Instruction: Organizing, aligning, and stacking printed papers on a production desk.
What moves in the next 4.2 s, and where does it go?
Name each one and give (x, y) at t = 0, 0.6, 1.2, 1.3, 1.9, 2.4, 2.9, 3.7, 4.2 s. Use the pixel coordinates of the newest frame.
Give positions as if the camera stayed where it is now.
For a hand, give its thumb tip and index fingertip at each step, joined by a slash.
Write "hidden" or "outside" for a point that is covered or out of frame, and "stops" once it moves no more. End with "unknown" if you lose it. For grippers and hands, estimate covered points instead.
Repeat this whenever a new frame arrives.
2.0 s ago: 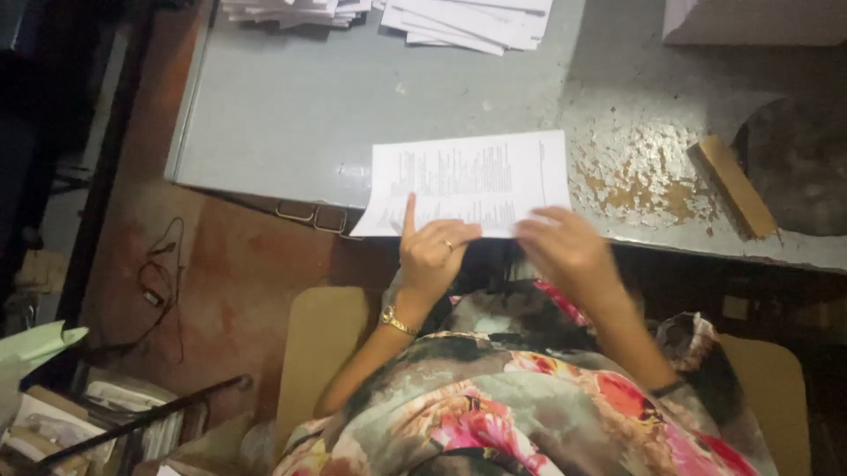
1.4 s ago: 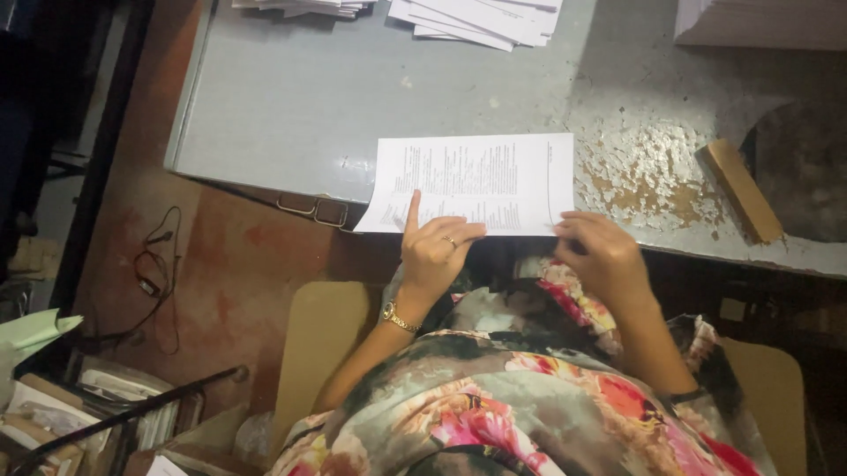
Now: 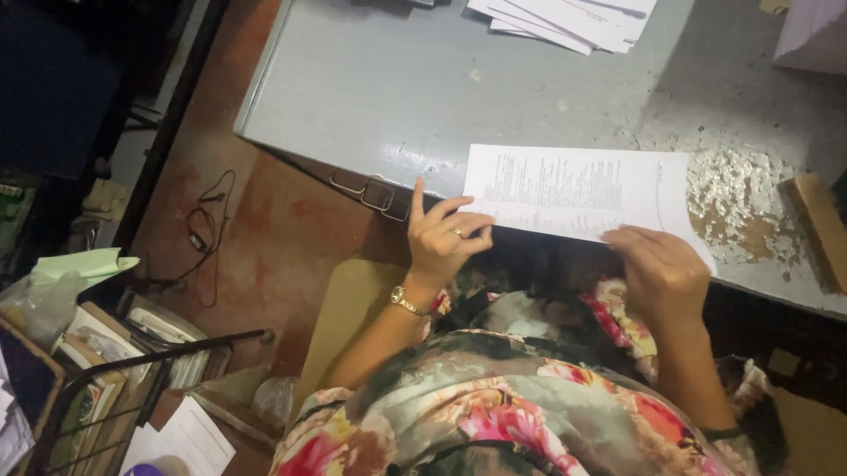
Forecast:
thin set of printed sheets: (580, 197) (629, 161) (566, 181) (569, 181) (533, 179) (386, 142) (341, 90) (336, 83) (336, 83)
left hand: (486, 217)/(489, 226) (438, 206)/(442, 209) (515, 235)/(529, 250) (517, 232)/(526, 243) (486, 229)/(479, 224) (324, 163)/(322, 157) (376, 133)/(346, 110) (371, 126)/(343, 106) (371, 125)/(342, 105)
right hand: (618, 235)/(605, 239) (654, 229)/(649, 219) (678, 243)/(653, 271) (662, 257)/(660, 289) (541, 289)/(536, 295) (666, 232)/(651, 235) (596, 154)/(598, 144) (520, 35)/outside (513, 34)/outside

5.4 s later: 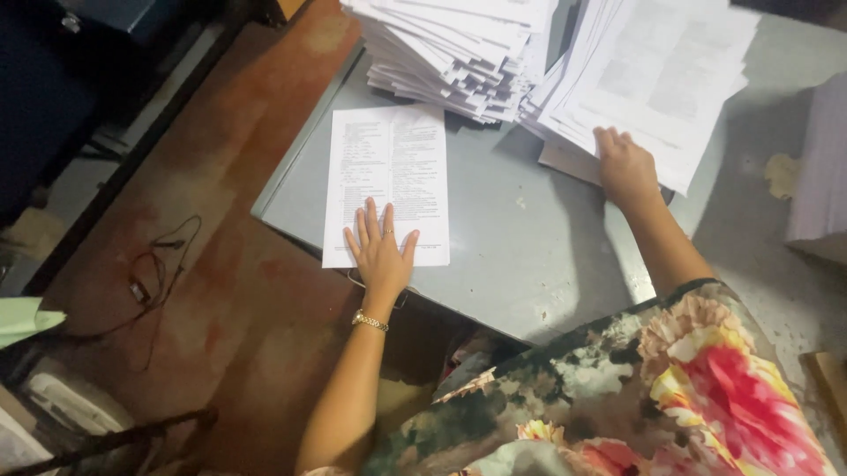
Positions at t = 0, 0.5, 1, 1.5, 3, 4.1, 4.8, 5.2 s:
thick stack of printed sheets: (655, 79) (615, 302) (646, 410) (641, 403) (702, 358) (707, 349) (701, 356) (759, 412)
left hand: (418, 233)/(389, 207) (446, 246)/(447, 229) (528, 334)/(530, 292) (503, 351)/(499, 345) (526, 294)/(540, 275) (551, 324)/(533, 299) (568, 308)/(527, 280) (597, 347)/(568, 277)
right hand: (607, 150)/(598, 135) (687, 400)/(641, 369) (747, 471)/(704, 464) (693, 442)/(695, 428) (766, 377)/(795, 369) (747, 389)/(766, 375) (735, 378)/(759, 367) (796, 433)/outside

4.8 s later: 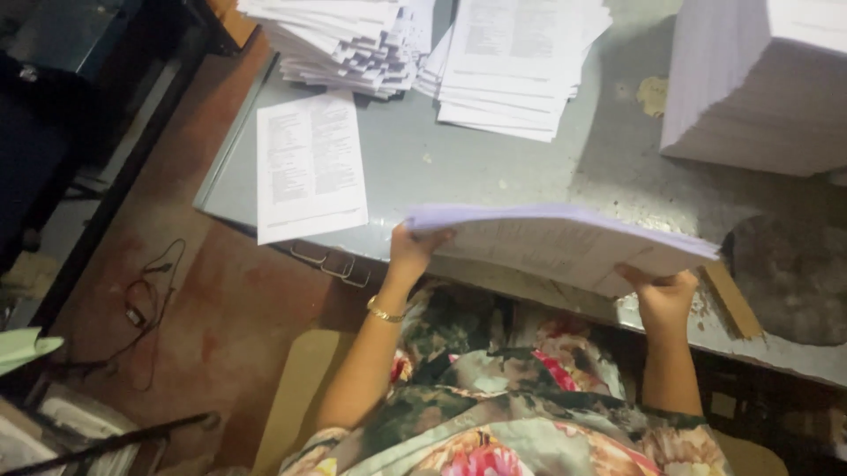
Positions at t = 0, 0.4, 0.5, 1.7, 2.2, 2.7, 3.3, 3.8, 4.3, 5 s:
thick stack of printed sheets: (559, 243) (559, 257) (558, 260) (557, 268) (570, 263) (561, 252) (558, 271) (556, 256) (557, 265) (562, 240)
left hand: (462, 232)/(433, 219) (464, 248)/(438, 195) (462, 251)/(434, 190) (467, 250)/(443, 201) (459, 243)/(451, 241) (466, 248)/(450, 236) (454, 259)/(450, 252) (455, 244)/(452, 238) (452, 247)/(450, 240) (446, 252)/(437, 248)
right hand: (618, 269)/(636, 255) (629, 287)/(679, 223) (648, 298)/(692, 221) (613, 286)/(669, 229) (617, 275)/(632, 267) (596, 280)/(633, 255) (590, 288)/(607, 279) (603, 275)/(626, 263) (598, 285)/(614, 270) (593, 292)/(609, 274)

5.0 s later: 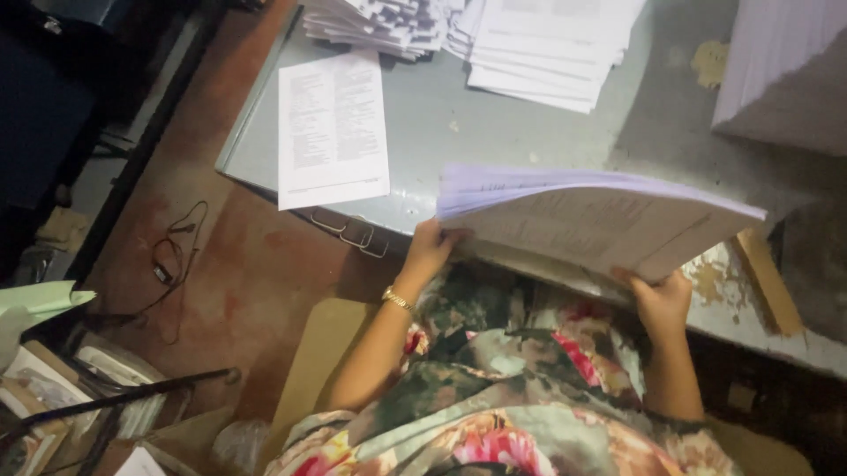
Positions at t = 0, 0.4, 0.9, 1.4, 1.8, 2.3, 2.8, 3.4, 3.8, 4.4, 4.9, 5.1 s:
thick stack of printed sheets: (593, 222) (542, 196) (540, 195) (555, 192) (555, 191) (557, 191) (555, 190) (555, 190) (554, 189) (554, 190) (553, 191) (546, 189)
left hand: (469, 229)/(459, 224) (462, 230)/(445, 215) (461, 225)/(445, 212) (477, 217)/(461, 192) (493, 210)/(475, 194) (451, 197)/(474, 240) (452, 200)/(479, 242) (455, 199)/(479, 242) (457, 199)/(479, 242) (457, 199)/(481, 241) (498, 229)/(485, 249) (491, 223)/(481, 251)
right hand: (620, 277)/(639, 261) (608, 252)/(641, 225) (502, 257)/(503, 217) (515, 244)/(511, 215) (506, 237)/(505, 216) (525, 226)/(518, 214) (530, 225)/(520, 225) (531, 223)/(518, 227) (534, 226)/(519, 223) (536, 228)/(520, 222) (511, 248)/(510, 212) (507, 250)/(507, 218)

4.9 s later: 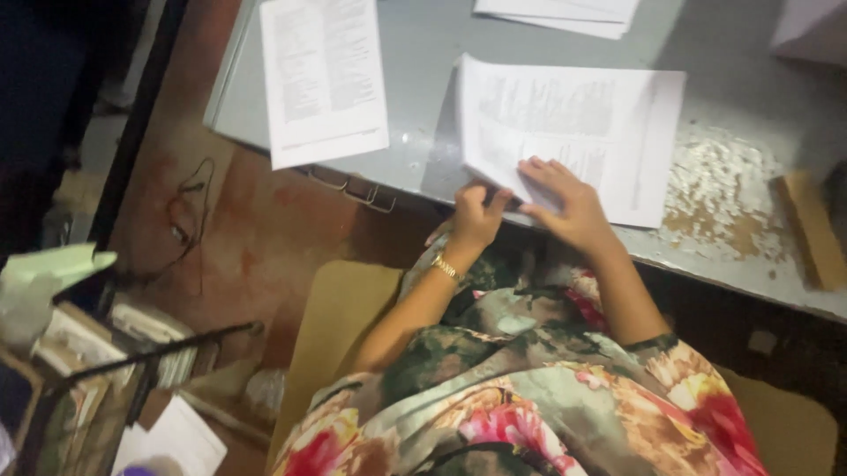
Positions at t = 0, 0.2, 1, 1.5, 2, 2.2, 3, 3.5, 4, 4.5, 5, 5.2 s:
thick stack of printed sheets: (569, 143) (561, 140) (553, 148) (552, 140) (553, 138) (551, 138) stops
left hand: (507, 187)/(493, 209) (500, 181)/(488, 210) (586, 240)/(589, 208) (589, 207)/(600, 196) (584, 199)/(598, 190) (583, 201)/(598, 191) (581, 202)/(599, 192) (588, 223)/(597, 205) (585, 229)/(596, 204) (584, 230)/(597, 203) (569, 197)/(583, 178) (570, 199)/(583, 178)
right hand: (520, 209)/(519, 169) (516, 211)/(516, 175) (630, 221)/(618, 204) (619, 211)/(688, 168) (608, 214)/(680, 171) (608, 212)/(676, 168) (614, 214)/(667, 173) (619, 215)/(663, 175) (616, 216)/(663, 176) (619, 219)/(662, 177) (705, 214)/(709, 196) (777, 213)/(792, 170)

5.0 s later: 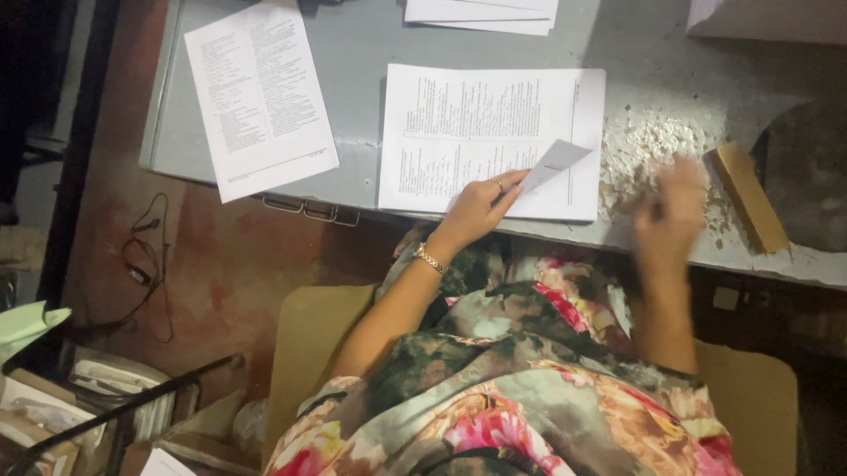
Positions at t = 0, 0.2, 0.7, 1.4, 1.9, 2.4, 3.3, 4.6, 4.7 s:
thin set of printed sheets: (261, 98) (261, 98) (261, 98) (261, 98) (261, 98) (261, 98) (263, 93) (480, 186) (482, 186)
thick stack of printed sheets: (491, 141) (492, 141) (491, 138) (487, 141) (493, 144) (504, 182) (533, 243) (509, 173) (511, 173)
wooden block: (749, 198) (755, 199) (621, 220) (744, 228) (712, 234) stops
left hand: (519, 192)/(531, 171) (521, 193)/(531, 170) (523, 195)/(530, 178) (531, 224)/(537, 209) (455, 161)/(454, 149) (419, 218)/(385, 181) (224, 177)/(183, 189) (516, 296)/(520, 270) (517, 297)/(526, 271)
right hand: (648, 192)/(649, 175) (713, 183)/(720, 142) (558, 240)/(550, 223) (702, 214)/(686, 202) (586, 189)/(604, 155) (586, 238)/(599, 213) (589, 284)/(594, 286) (563, 245)/(557, 290) (565, 253)/(557, 279)

